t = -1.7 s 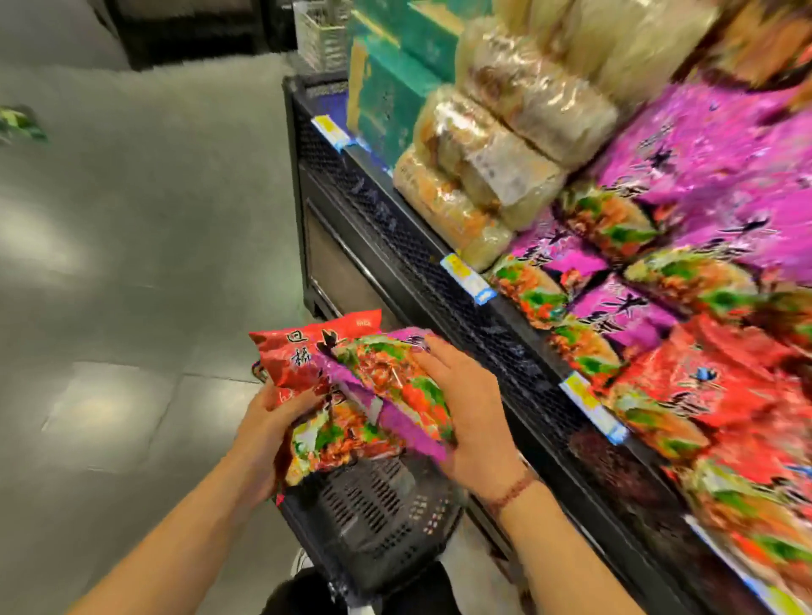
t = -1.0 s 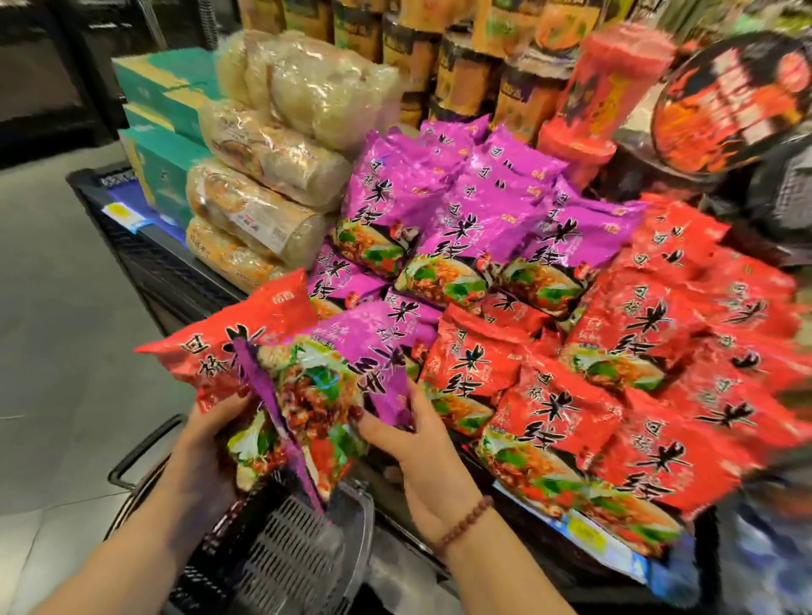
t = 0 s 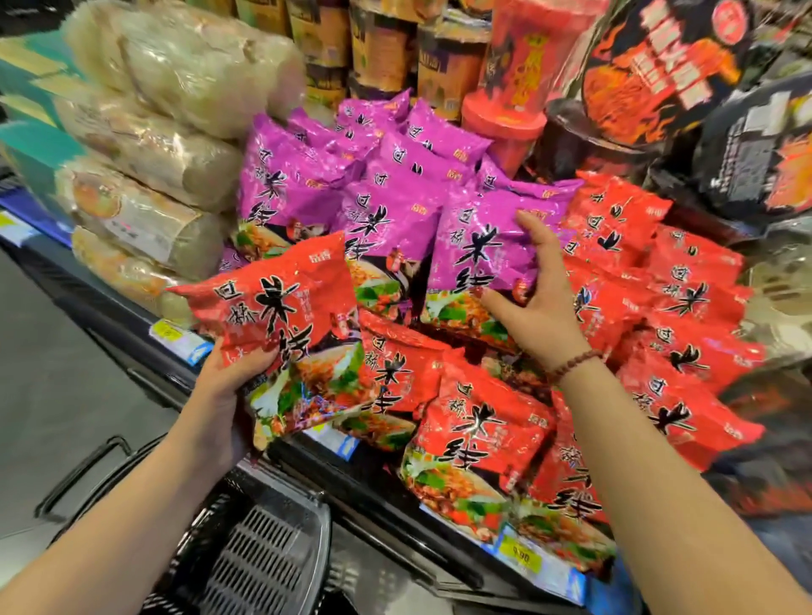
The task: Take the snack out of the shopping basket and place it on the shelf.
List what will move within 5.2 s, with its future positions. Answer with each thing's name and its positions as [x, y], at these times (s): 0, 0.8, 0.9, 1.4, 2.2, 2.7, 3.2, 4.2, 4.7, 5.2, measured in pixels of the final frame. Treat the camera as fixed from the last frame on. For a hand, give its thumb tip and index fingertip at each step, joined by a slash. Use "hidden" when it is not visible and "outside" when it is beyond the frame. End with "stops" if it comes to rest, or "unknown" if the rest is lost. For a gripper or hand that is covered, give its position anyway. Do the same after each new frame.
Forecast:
purple rice noodle packet: [482, 264] [464, 263] [466, 262] [460, 268] stops
red rice noodle packet: [289, 336] [299, 345] [304, 344] [393, 342] [557, 321] [551, 314] [545, 318] [553, 327] stops
left hand: [278, 358]/[286, 316] [292, 365]/[294, 326] [296, 364]/[295, 322] [385, 354]/[376, 319] [508, 388]/[551, 295] [522, 364]/[549, 278] [486, 383]/[530, 283] [312, 255]/[323, 178] [313, 253]/[325, 175] [318, 258]/[335, 171]
right hand: [481, 292]/[513, 220] [432, 318]/[431, 246] [436, 323]/[437, 245] [487, 278]/[485, 233] [547, 352]/[622, 291] [528, 362]/[606, 278] [508, 382]/[557, 294] [324, 207]/[334, 159] [345, 153]/[342, 157] [321, 150]/[353, 111]

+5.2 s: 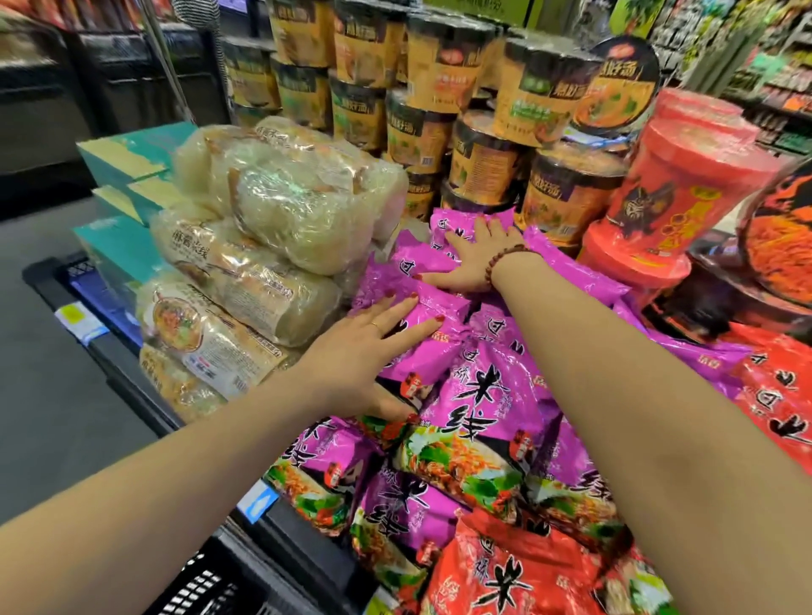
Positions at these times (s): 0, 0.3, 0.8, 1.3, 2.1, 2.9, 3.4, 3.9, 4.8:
left hand: [412, 413]/[442, 315] [412, 413]/[441, 316] [435, 397]/[446, 308] [431, 394]/[442, 306] [509, 505]/[525, 420] outside/[512, 600] outside/[511, 598] outside outside
right hand: [419, 278]/[450, 227] [414, 274]/[463, 237] [474, 239]/[498, 227] [496, 227]/[492, 221] [565, 360]/[581, 326] outside/[558, 580] outside outside outside

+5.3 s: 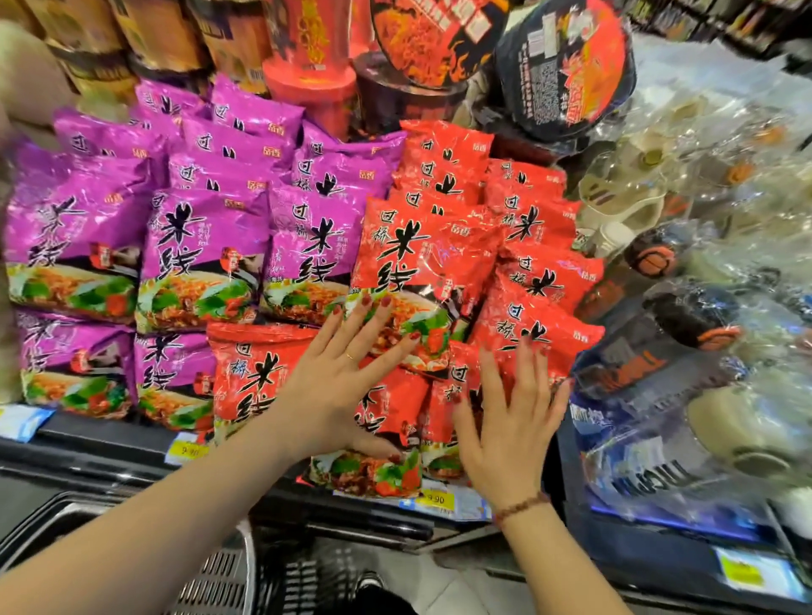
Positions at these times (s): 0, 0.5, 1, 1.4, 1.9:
left hand: [404, 448]/[414, 327] [435, 359]/[436, 303] [458, 255]/[449, 204] [462, 230]/[446, 188] [423, 202]/[416, 187]
right hand: [463, 388]/[488, 340] [474, 306]/[491, 261] [490, 226]/[500, 191] [493, 201]/[503, 177] [485, 173]/[498, 145]

